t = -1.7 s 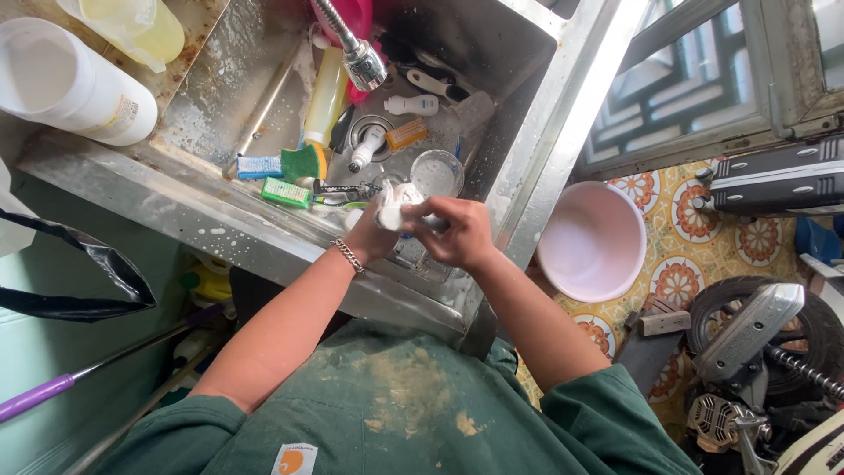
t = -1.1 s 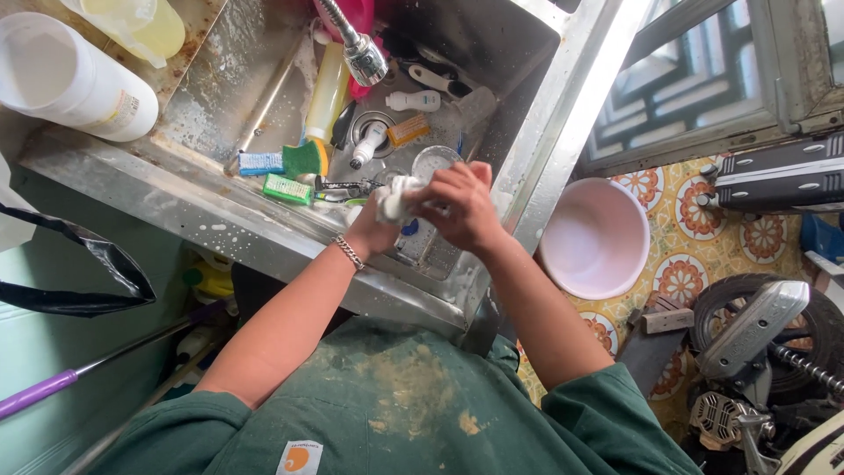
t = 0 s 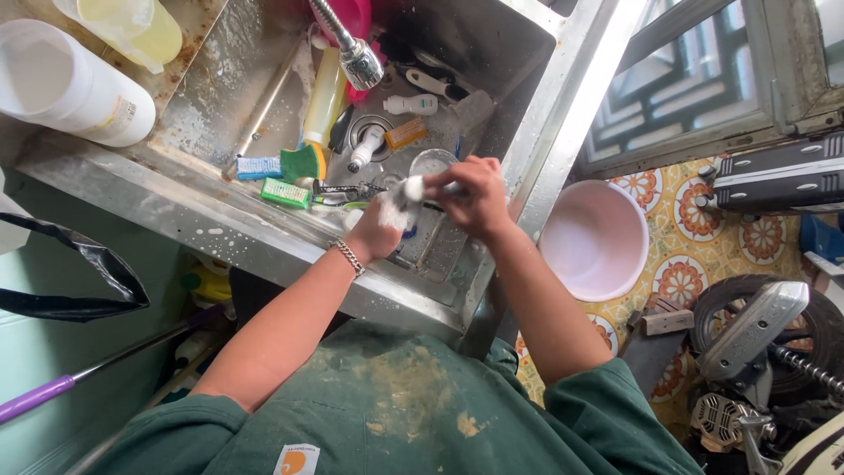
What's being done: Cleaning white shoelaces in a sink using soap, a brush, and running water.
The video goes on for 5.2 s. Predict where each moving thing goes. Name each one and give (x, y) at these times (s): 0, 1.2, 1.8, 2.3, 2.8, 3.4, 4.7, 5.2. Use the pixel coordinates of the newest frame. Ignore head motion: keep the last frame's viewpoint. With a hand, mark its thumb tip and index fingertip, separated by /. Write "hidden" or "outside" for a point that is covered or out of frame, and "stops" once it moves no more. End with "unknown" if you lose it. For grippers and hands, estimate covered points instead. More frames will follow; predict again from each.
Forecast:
small scrubbing brush: (433, 189) (419, 203) (420, 207) (446, 186) (418, 213) (421, 192) (424, 202) (431, 192)
left hand: (405, 213)/(413, 213) (397, 211)/(412, 203) (407, 213)/(418, 207) (411, 216)/(419, 213) (403, 208)/(413, 210) (401, 210)/(411, 200) (416, 209)/(428, 203) (402, 204)/(412, 195)
right hand: (424, 195)/(431, 192) (411, 203)/(417, 202) (415, 203)/(420, 202) (435, 191)/(438, 191) (408, 210)/(415, 212) (417, 194)/(423, 196) (414, 202)/(423, 203) (424, 191)/(431, 192)

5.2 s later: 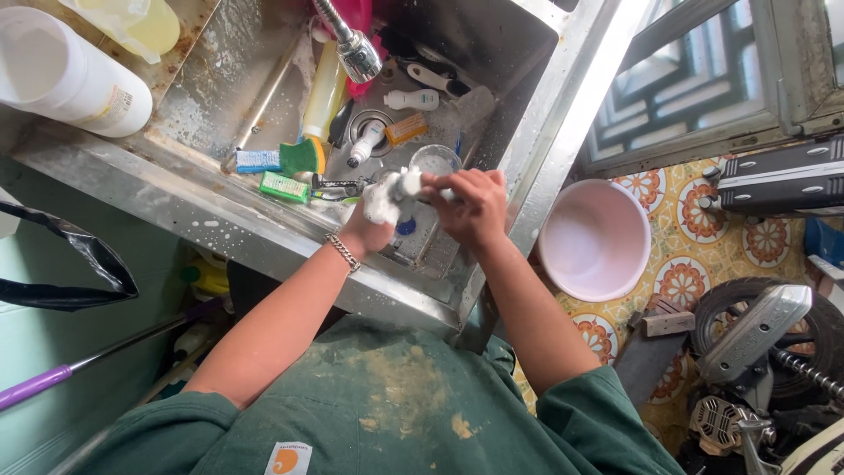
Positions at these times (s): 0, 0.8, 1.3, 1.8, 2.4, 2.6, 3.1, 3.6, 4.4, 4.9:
white shoelaces: (389, 195) (372, 172) (389, 146) (391, 130) (388, 113) (392, 108) (386, 94) (390, 96) (387, 106) (382, 113)
left hand: (401, 200)/(411, 192) (384, 165)/(381, 141) (352, 109)/(338, 83) outside (365, 93)/(368, 100) (369, 83)/(376, 92) (357, 87)/(374, 97) (371, 95)/(386, 94) (370, 92)/(387, 89) (370, 92)/(388, 87)
right hand: (423, 188)/(430, 188) (413, 144)/(387, 138) (405, 114)/(390, 114) (398, 97)/(382, 104) (384, 92)/(378, 100) (399, 66)/(382, 91) (391, 65)/(376, 67) (388, 64)/(385, 80) (400, 58)/(378, 76) (400, 73)/(380, 94)

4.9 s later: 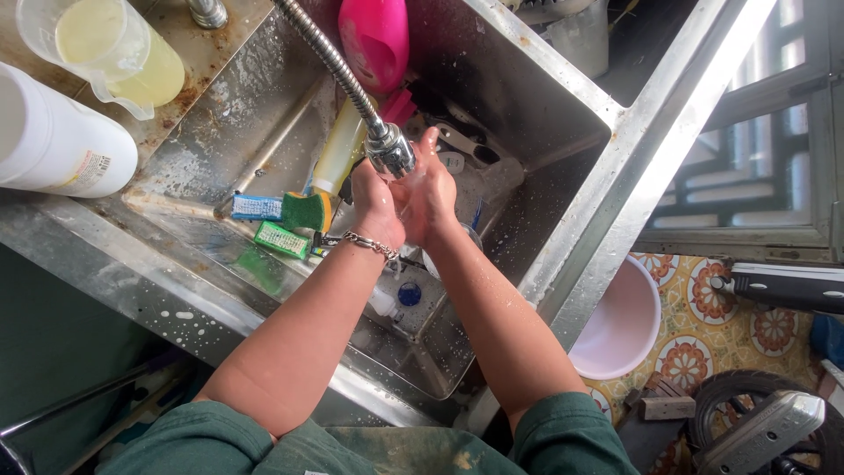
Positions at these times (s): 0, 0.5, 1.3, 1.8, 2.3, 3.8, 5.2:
white shoelaces: (405, 182) (426, 156) (418, 159) (413, 162) (414, 177) (412, 175) hidden
left hand: (396, 163)/(416, 158) (396, 159)/(417, 153) (400, 157)/(420, 148) (396, 154)/(416, 142) (403, 156)/(422, 143) (402, 146)/(417, 148) (387, 140)/(341, 116)
right hand: (431, 142)/(405, 157) (421, 135)/(404, 136) (430, 140)/(403, 151) (395, 155)/(407, 115) (419, 138)/(401, 159) (440, 137)/(413, 144) (397, 176)/(403, 145)

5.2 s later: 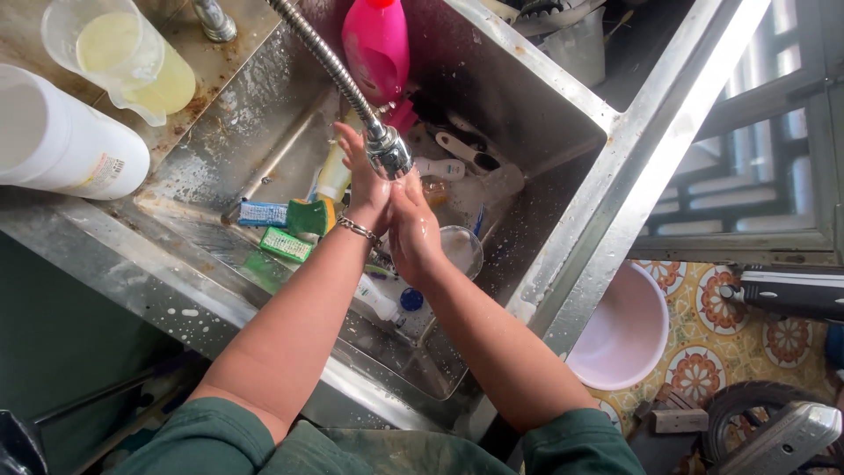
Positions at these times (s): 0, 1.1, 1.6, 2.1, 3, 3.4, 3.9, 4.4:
white shoelaces: hidden (391, 186) (401, 192) (410, 189) (448, 225) (463, 252) (508, 275) (608, 259)
left hand: (386, 144)/(341, 121) (320, 116)/(335, 108) (296, 29)/(261, 10) (270, 61)/outside (302, 319)/(313, 308) (308, 318)/(319, 311) (312, 319)/(321, 313) (298, 307)/(310, 304)
right hand: (394, 177)/(400, 148) (395, 169)/(395, 124) (412, 152)/(409, 169) (426, 149)/(406, 166) (446, 202)/(440, 193) (514, 220)/(481, 255) (549, 251)/(518, 267) (626, 281)/(635, 269)

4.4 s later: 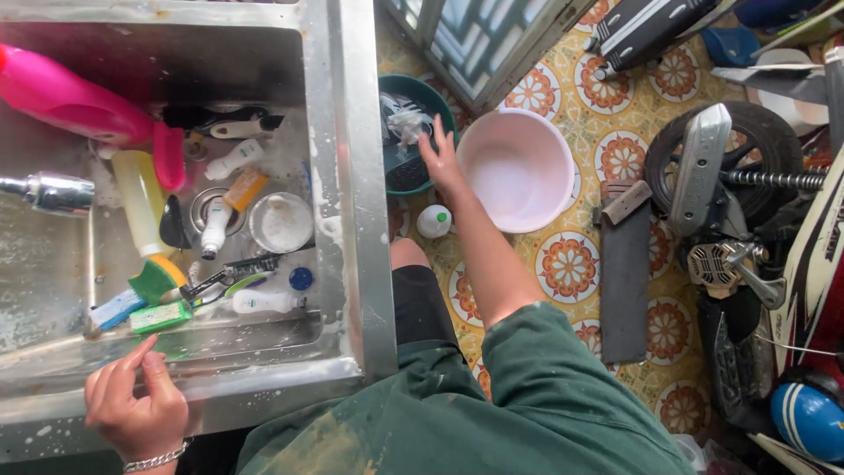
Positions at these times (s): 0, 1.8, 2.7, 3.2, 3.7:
metal-framed glass door: (494, 33) (494, 33) outside outside outside
left hand: (143, 354)/(156, 344) (436, 273)/(417, 284) unknown
right hand: (428, 131)/(442, 115) (591, 434)/(582, 430) outside outside (754, 101)/(763, 101)

